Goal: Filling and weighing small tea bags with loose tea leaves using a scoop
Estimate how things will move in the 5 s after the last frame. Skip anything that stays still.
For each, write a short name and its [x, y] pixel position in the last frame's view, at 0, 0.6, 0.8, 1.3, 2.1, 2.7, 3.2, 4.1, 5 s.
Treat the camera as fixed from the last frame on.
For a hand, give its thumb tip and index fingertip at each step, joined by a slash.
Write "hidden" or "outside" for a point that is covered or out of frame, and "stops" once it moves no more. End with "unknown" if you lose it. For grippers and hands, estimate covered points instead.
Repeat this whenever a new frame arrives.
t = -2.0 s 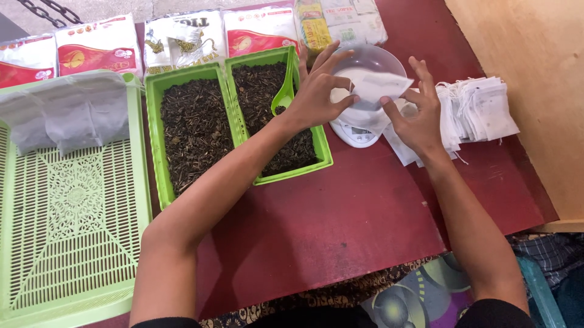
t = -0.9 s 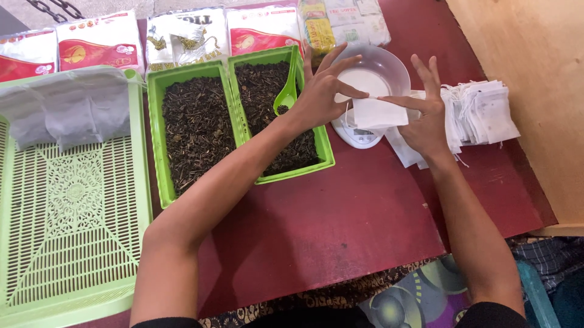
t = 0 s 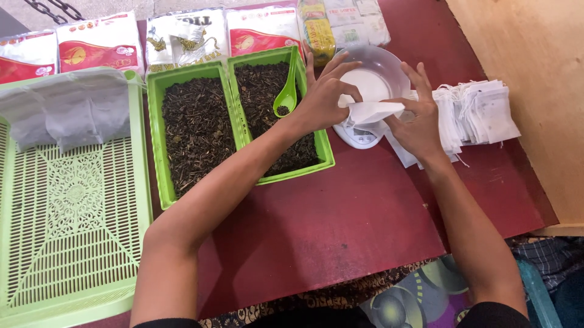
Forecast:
white drawstring tea bag: [374, 115] [373, 112] [374, 105] [374, 104] [376, 113] [372, 110] [373, 96] [374, 97] [375, 117]
left hand: [347, 111]/[362, 108] [347, 105]/[358, 104] [364, 103]/[358, 100] [365, 103]/[356, 101] [362, 104]/[364, 102] [345, 107]/[357, 105] [366, 95]/[352, 104] [368, 105]/[354, 93] [359, 106]/[366, 103]
right hand: [378, 107]/[379, 102] [381, 104]/[384, 99] [382, 101]/[386, 110] [383, 100]/[385, 108] [387, 106]/[382, 103] [381, 104]/[380, 101] [380, 103]/[388, 111] [384, 99]/[390, 110] [386, 109]/[382, 103]

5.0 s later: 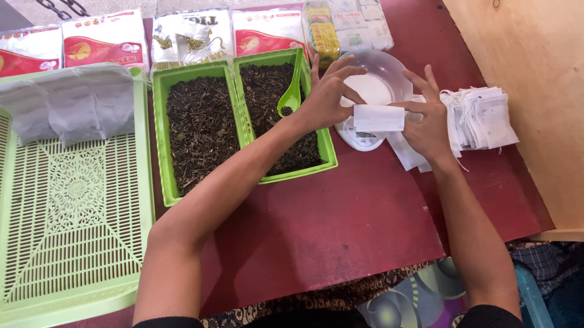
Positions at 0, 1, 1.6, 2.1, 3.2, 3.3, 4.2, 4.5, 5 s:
white drawstring tea bag: [378, 119] [387, 110] [298, 77] [51, 90] outside outside outside outside outside
left hand: [362, 108]/[369, 106] [363, 87]/[376, 87] [303, 65]/[304, 78] [150, 83]/[152, 78] [36, 111]/[6, 97] [35, 117]/outside [42, 134]/[5, 133] [46, 134]/[24, 132] [47, 131]/[26, 132]
right hand: [389, 112]/[386, 105] [392, 99]/[396, 87] [325, 63]/[334, 90] [161, 35]/[190, 53] [23, 87]/[28, 86] [17, 91]/[23, 94] [24, 96]/[19, 88] [12, 95]/[11, 90] [23, 93]/[19, 89]

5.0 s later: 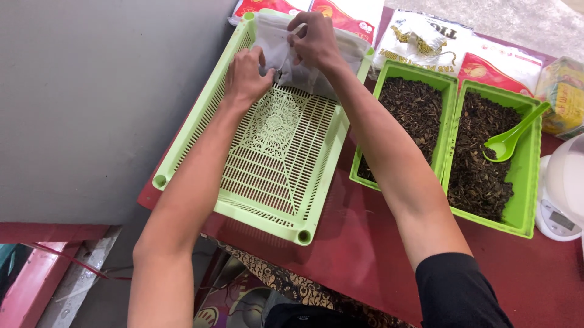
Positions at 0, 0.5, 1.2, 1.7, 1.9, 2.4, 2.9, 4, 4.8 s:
left hand: [274, 72]/[262, 66] [273, 74]/[267, 71] [306, 85]/[312, 73] [294, 72]/[296, 63] [274, 70]/[289, 63] [326, 98]/[321, 93] [528, 171]/[512, 172] outside outside
right hand: [286, 37]/[285, 32] [289, 37]/[288, 33] [314, 51]/[313, 48] [337, 84]/[333, 70] [371, 94]/[368, 86] [435, 153]/[432, 146] [582, 202]/[576, 185] outside outside

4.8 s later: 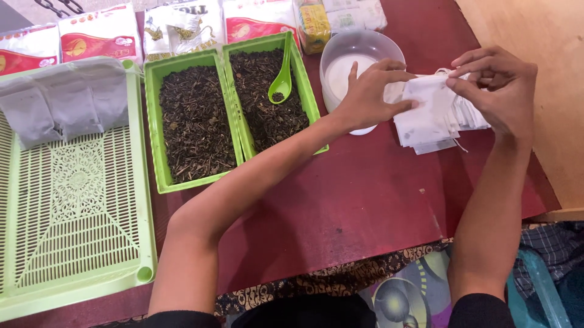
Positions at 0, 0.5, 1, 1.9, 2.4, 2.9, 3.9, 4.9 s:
white drawstring tea bag: [427, 98] [401, 74] [301, 52] [268, 57] [265, 43] [265, 38] [266, 57] [266, 41]
left hand: [418, 105]/[417, 81] [387, 66]/[385, 65] [295, 52]/[289, 55] [265, 49]/[261, 43] [250, 45]/[248, 43] [256, 39]/[258, 32] [248, 48]/[250, 44] [250, 34]/[252, 26]
right hand: [444, 78]/[457, 80] [435, 74]/[443, 52] [318, 61]/[325, 52] [276, 48]/[272, 47] [279, 42]/[290, 41] [276, 44]/[291, 43] [285, 47]/[270, 25] [282, 20]/[283, 1]

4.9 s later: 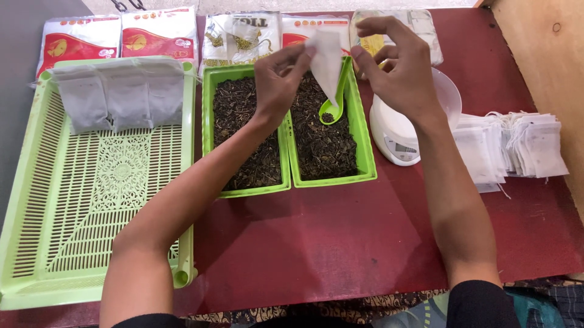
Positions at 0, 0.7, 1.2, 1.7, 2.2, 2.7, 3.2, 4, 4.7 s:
white drawstring tea bag: [326, 62] [317, 59] [321, 64] [325, 66] [327, 70] [326, 72] [328, 79] [329, 95] [323, 93]
green plastic scoop: [334, 105] [334, 105] [336, 103] [338, 99] [338, 96] [365, 77] [395, 45] [367, 54] [352, 61]
left hand: [312, 54]/[313, 46] [304, 51]/[306, 43] [309, 56]/[311, 46] [316, 60]/[314, 50] [318, 61]/[315, 54] [317, 61]/[317, 54] [323, 68]/[323, 61] [331, 78]/[331, 73] [335, 78]/[331, 74]
right hand: [354, 46]/[358, 28] [336, 96]/[349, 76] [341, 80]/[345, 70] [349, 70]/[352, 69] [344, 76]/[342, 73] [381, 45]/[381, 43] [431, 9]/[432, 14] [387, 24]/[393, 27] [364, 39]/[371, 43]

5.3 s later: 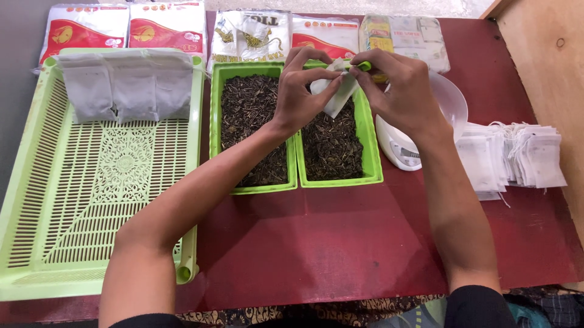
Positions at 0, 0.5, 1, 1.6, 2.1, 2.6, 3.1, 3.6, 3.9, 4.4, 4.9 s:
white drawstring tea bag: [337, 91] [338, 92] [336, 93] [338, 95] [338, 90] [341, 84] [327, 69] [326, 69] [327, 71] stops
green plastic scoop: [358, 67] [360, 64] [358, 65] [360, 65] [365, 62] [383, 44] [384, 45] [364, 76] [367, 114] [363, 142] [349, 128]
left hand: [344, 79]/[341, 74] [342, 78]/[338, 74] [341, 79]/[336, 74] [341, 83]/[338, 76] [343, 77]/[337, 71] [340, 76]/[335, 71] [322, 58]/[320, 52] [320, 57]/[319, 51] [323, 59]/[322, 55] stops
right hand: [355, 71]/[356, 65] [366, 58]/[370, 55] [365, 56]/[371, 55] [370, 53]/[374, 52] [376, 47]/[383, 44] [409, 29]/[417, 18] [404, 29]/[409, 24] [370, 57]/[373, 49] [365, 84]/[366, 79] [344, 118]/[348, 102] [329, 111]/[349, 108]

